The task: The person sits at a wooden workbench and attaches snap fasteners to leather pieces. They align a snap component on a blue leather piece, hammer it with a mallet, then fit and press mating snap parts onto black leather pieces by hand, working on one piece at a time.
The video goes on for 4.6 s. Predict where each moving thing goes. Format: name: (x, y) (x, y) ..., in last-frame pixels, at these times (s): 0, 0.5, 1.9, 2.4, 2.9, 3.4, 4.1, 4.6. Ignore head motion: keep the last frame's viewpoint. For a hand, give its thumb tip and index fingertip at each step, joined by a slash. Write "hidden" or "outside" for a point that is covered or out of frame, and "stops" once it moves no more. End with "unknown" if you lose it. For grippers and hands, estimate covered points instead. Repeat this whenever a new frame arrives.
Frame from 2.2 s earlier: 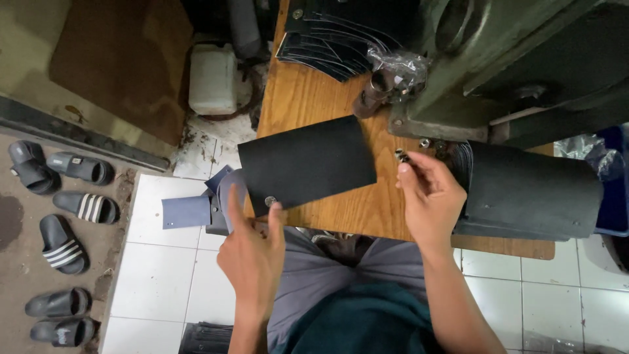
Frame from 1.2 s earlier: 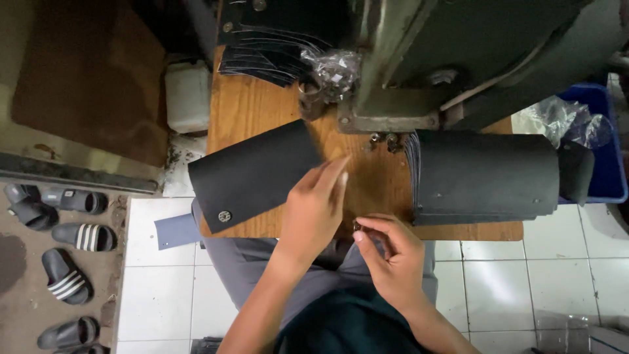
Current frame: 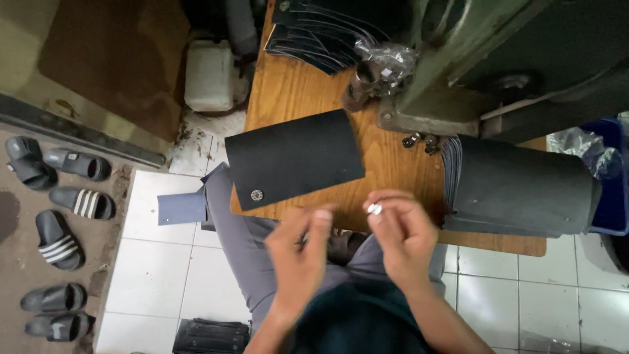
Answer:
black leather piece with floral lining and snaps: (295, 158) (287, 164) (276, 189) (282, 193) (290, 195) (295, 200) (281, 203) (299, 187)
metal snap fastener: (374, 209) (347, 172) (342, 208) (345, 214) (345, 215) (340, 216) (332, 217) hidden
left hand: (327, 213)/(334, 205) (245, 210)/(221, 187) (321, 212)/(324, 211) (327, 217)/(328, 214) (331, 221)/(332, 218) (329, 227)/(327, 222) (304, 221)/(304, 215) (269, 230)/(272, 217)
right hand: (371, 219)/(375, 207) (344, 175)/(349, 167) (343, 207)/(343, 206) (346, 213)/(345, 213) (346, 219)/(345, 214) (350, 220)/(345, 202) (367, 219)/(368, 165) (353, 170)/(372, 141)

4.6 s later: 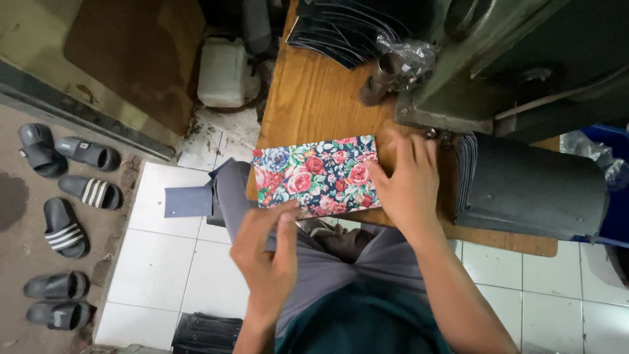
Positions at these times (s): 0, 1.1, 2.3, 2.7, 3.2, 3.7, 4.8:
black leather piece with floral lining and snaps: (316, 178) (331, 184) (316, 183) (328, 183) (336, 185) (334, 187) (339, 183)
rusty metal pipe mallet: (379, 81) (315, 162) (277, 161) (298, 164) (277, 168) (280, 153) (265, 178)
left hand: (290, 215)/(294, 202) (289, 187)/(276, 169) (286, 180)/(274, 161) (295, 182)/(279, 160) (300, 185)/(277, 158) (304, 187)/(259, 147) (303, 188)/(249, 144)
right hand: (369, 164)/(391, 137) (306, 162)/(309, 145) (269, 133)/(283, 165) (302, 138)/(305, 162) (270, 144)/(278, 171) (298, 105)/(290, 139) (252, 157)/(263, 186)

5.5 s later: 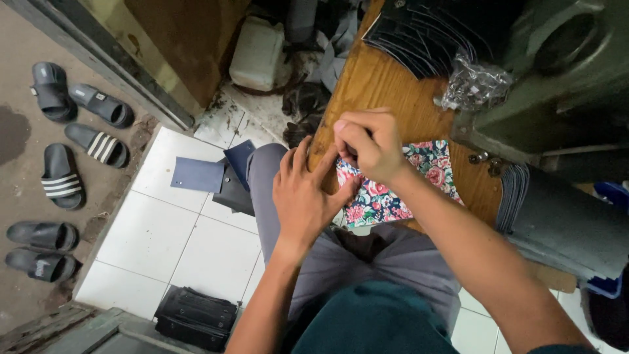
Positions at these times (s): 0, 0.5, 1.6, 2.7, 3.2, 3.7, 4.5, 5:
black leather piece with floral lining and snaps: (398, 185) (399, 185) (392, 180) (356, 168) stops
rusty metal pipe mallet: (352, 152) (375, 152) (369, 151) (433, 150) (387, 130) (423, 158) (410, 141) (435, 135)
left hand: (359, 178)/(338, 146) (359, 179)/(339, 143) (342, 152)/(333, 138) (405, 190)/(400, 130) (404, 190)/(391, 137) (407, 192)/(392, 127) (407, 195)/(380, 119) (404, 193)/(394, 127)
right hand: (332, 122)/(345, 156) (364, 119)/(366, 152) (358, 118)/(361, 152) (453, 107)/(436, 145) (376, 104)/(389, 136) (432, 128)/(420, 155) (451, 104)/(427, 126) (476, 103)/(459, 120)

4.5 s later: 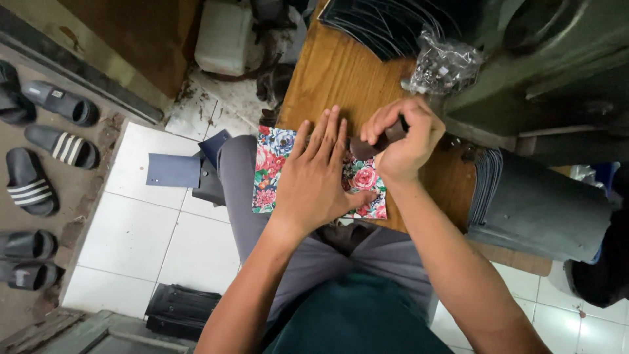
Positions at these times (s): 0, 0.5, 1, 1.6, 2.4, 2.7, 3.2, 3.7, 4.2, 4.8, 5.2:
black leather piece with floral lining and snaps: (319, 175) (320, 175) (316, 179) (316, 177) (329, 187) (324, 186) (324, 173) (361, 130) (419, 58) outside outside
rusty metal pipe mallet: (378, 139) (403, 131) (392, 150) (416, 142) (437, 161) (442, 165) (455, 166) (455, 166) (455, 166) (455, 166) (433, 169)
metal snap fastener: hidden hidden hidden hidden hidden hidden hidden (332, 188) (369, 96) outside outside
left hand: (375, 201)/(341, 120) (372, 199)/(356, 128) (362, 148)/(355, 116) (360, 149)/(357, 118) (341, 126)/(351, 100) (337, 237)/(351, 191) (256, 207)/(213, 204) (327, 202)/(316, 168) (354, 111)/(354, 78) (386, 58)/(389, 14) (442, 185)/(441, 155)
right hand: (411, 103)/(388, 127) (437, 101)/(419, 121) (409, 120)/(393, 145) (447, 107)/(420, 138) (476, 132)/(445, 154) (482, 139)/(452, 148) (373, 198)/(374, 213) (369, 197)/(355, 197) (417, 130)/(416, 112) (409, 202)/(433, 172) (406, 199)/(430, 164)

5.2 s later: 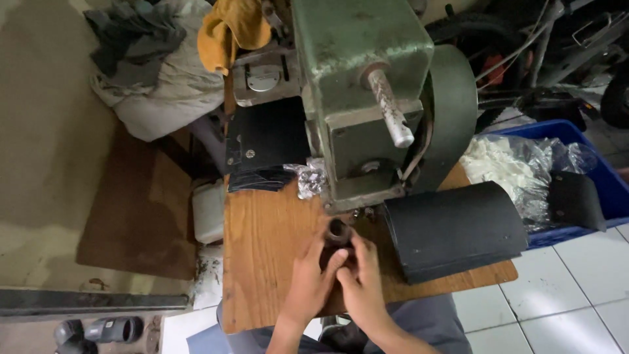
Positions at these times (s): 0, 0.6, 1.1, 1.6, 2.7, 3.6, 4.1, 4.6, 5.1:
plain black leather piece: (455, 228) (455, 228) (453, 214) (457, 213) (281, 272) stops
rusty metal pipe mallet: (336, 242) (291, 183) (285, 185) stops
metal snap fastener: hidden hidden hidden hidden hidden (343, 238) (328, 311) (336, 320) (333, 326)
left hand: (344, 254)/(335, 228) (302, 194)/(289, 192) (415, 251)/(393, 222) (413, 257)/(394, 224) (249, 338)/(226, 324) (286, 327)/(282, 314) (333, 317)/(326, 313) (336, 326)/(336, 327) (331, 333)/(334, 326)
right hand: (343, 271)/(347, 232) (418, 271)/(417, 267) (517, 242)/(523, 214) (533, 249)/(528, 225) (350, 214)/(345, 209) (348, 242)/(344, 232) (339, 318)/(332, 307) (339, 326)/(335, 315) (333, 332)/(332, 320)

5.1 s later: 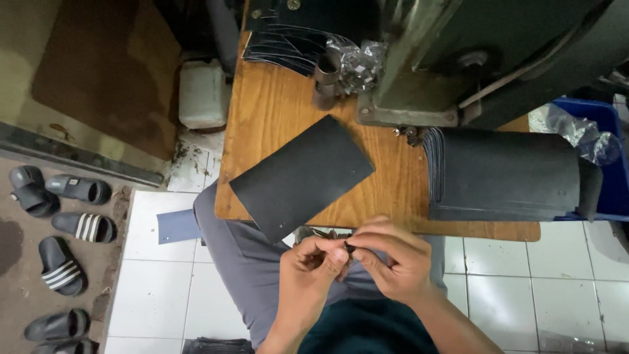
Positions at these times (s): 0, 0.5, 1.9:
metal snap fastener: (349, 248) (332, 197) (291, 223)
left hand: (344, 255)/(346, 250) (267, 241)/(264, 228) (277, 238)/(276, 224)
right hand: (349, 253)/(351, 242) (335, 205)/(341, 192) (298, 225)/(298, 217)

